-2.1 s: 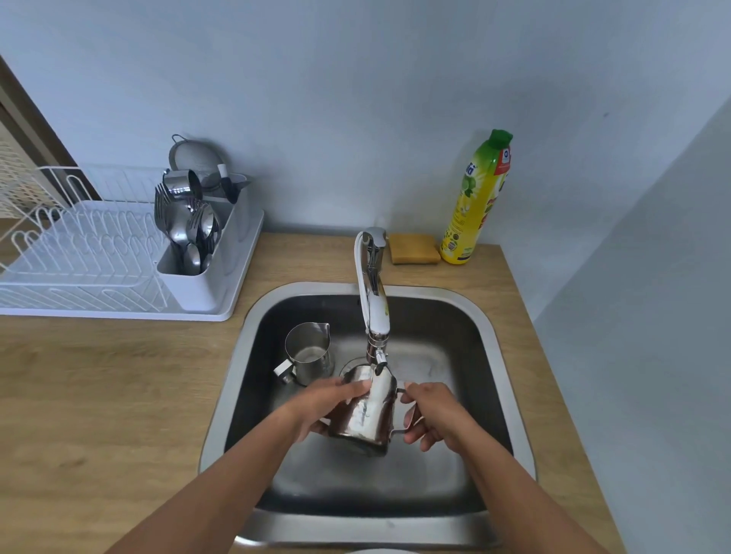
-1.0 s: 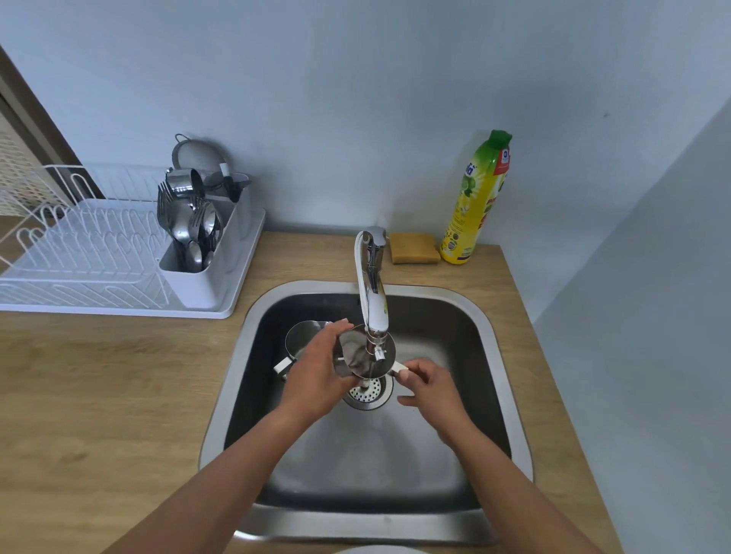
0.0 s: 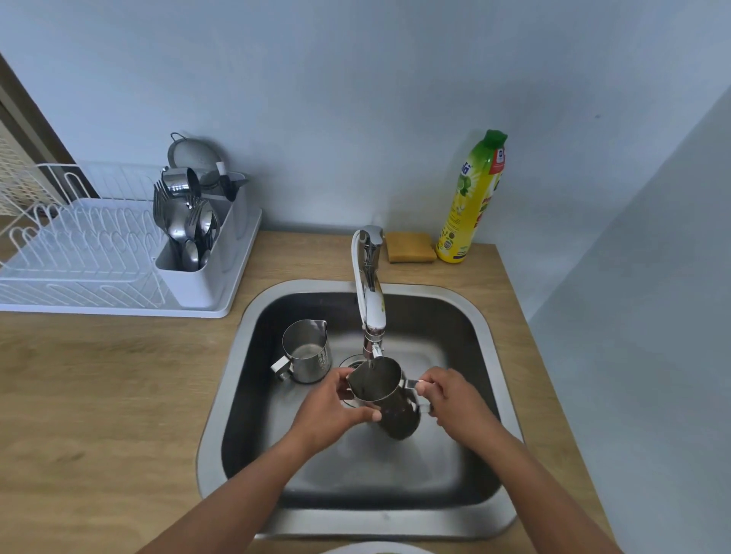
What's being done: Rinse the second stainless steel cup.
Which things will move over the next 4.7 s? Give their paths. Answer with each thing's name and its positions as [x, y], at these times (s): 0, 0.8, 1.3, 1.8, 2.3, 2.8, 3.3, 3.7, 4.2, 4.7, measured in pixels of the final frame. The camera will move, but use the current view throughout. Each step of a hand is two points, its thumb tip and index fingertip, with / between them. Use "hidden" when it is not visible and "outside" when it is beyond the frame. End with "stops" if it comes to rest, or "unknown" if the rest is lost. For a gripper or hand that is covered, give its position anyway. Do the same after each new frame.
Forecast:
large stainless steel cup: [385, 396] [355, 357] [364, 407] [384, 371] [365, 348] [350, 388] [390, 394] [369, 370] [372, 388] [371, 385]
left hand: [378, 421]/[360, 380] [360, 387]/[338, 330] [370, 387]/[343, 372] [380, 395]/[357, 359] [365, 374]/[345, 321] [357, 381]/[334, 342] [376, 403]/[367, 377] [368, 388]/[352, 345] [372, 398]/[349, 360] [364, 396]/[348, 363]
right hand: [418, 382]/[418, 391] [394, 377]/[385, 383] [413, 377]/[403, 391] [422, 359]/[423, 368] [402, 362]/[397, 369] [395, 375]/[387, 386] [419, 365]/[422, 382] [410, 370]/[405, 383] stops

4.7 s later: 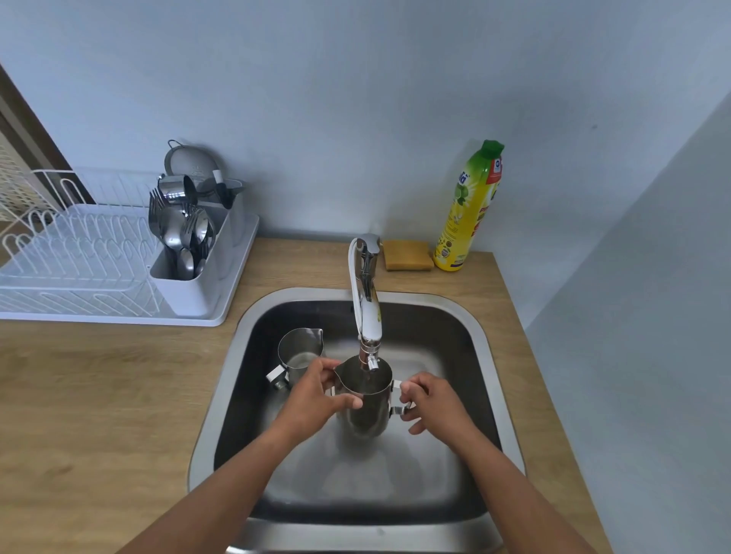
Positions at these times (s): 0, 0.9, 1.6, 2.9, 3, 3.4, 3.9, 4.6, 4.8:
large stainless steel cup: [367, 395] [350, 426] [381, 422] [333, 401] [338, 412] [386, 420] [371, 371] [350, 408] [367, 400]
left hand: [360, 407]/[344, 373] [347, 376]/[347, 404] [369, 405]/[357, 400] [348, 396]/[320, 355] [351, 400]/[321, 366] [379, 421]/[351, 397] [370, 404]/[345, 356] [364, 388]/[332, 359] [366, 405]/[338, 370]
right hand: [405, 386]/[401, 395] [394, 401]/[393, 424] [405, 375]/[410, 396] [383, 389]/[376, 403] [388, 391]/[382, 406] [416, 378]/[416, 393] [411, 372]/[408, 381] [399, 376]/[391, 393] [411, 371]/[404, 386]

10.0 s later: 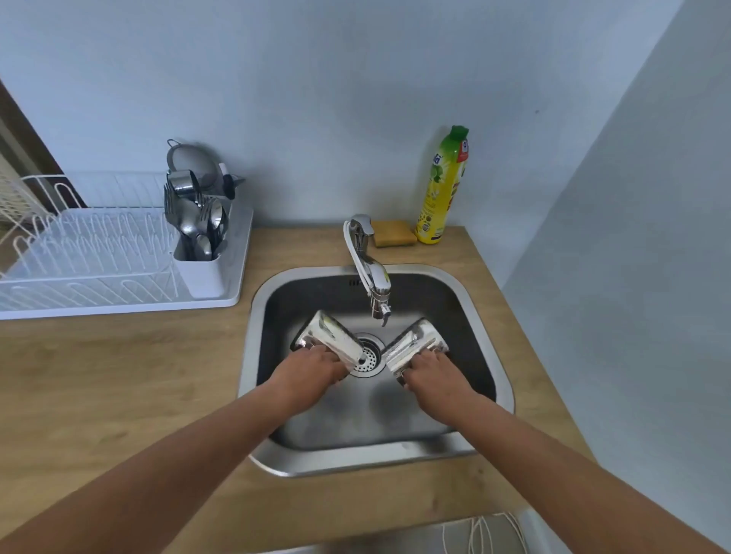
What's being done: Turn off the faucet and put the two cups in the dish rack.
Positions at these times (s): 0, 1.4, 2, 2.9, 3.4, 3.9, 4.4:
large stainless steel cup: [413, 346] [430, 379] [273, 339] [86, 192] [96, 214] [95, 236] [101, 236]
small stainless steel cup: [330, 339] [347, 385] [172, 346] outside outside [21, 223] [28, 237]
left hand: [331, 372]/[339, 369] [325, 391]/[336, 399] [138, 357]/[151, 370] outside outside/[8, 236] outside/[10, 260] [9, 273]/[33, 234]
right hand: [414, 378]/[410, 369] [458, 389]/[443, 395] [320, 330]/[299, 343] [94, 231]/[90, 230] [103, 256]/[104, 258] [105, 262]/[98, 257] [85, 258]/[98, 252]

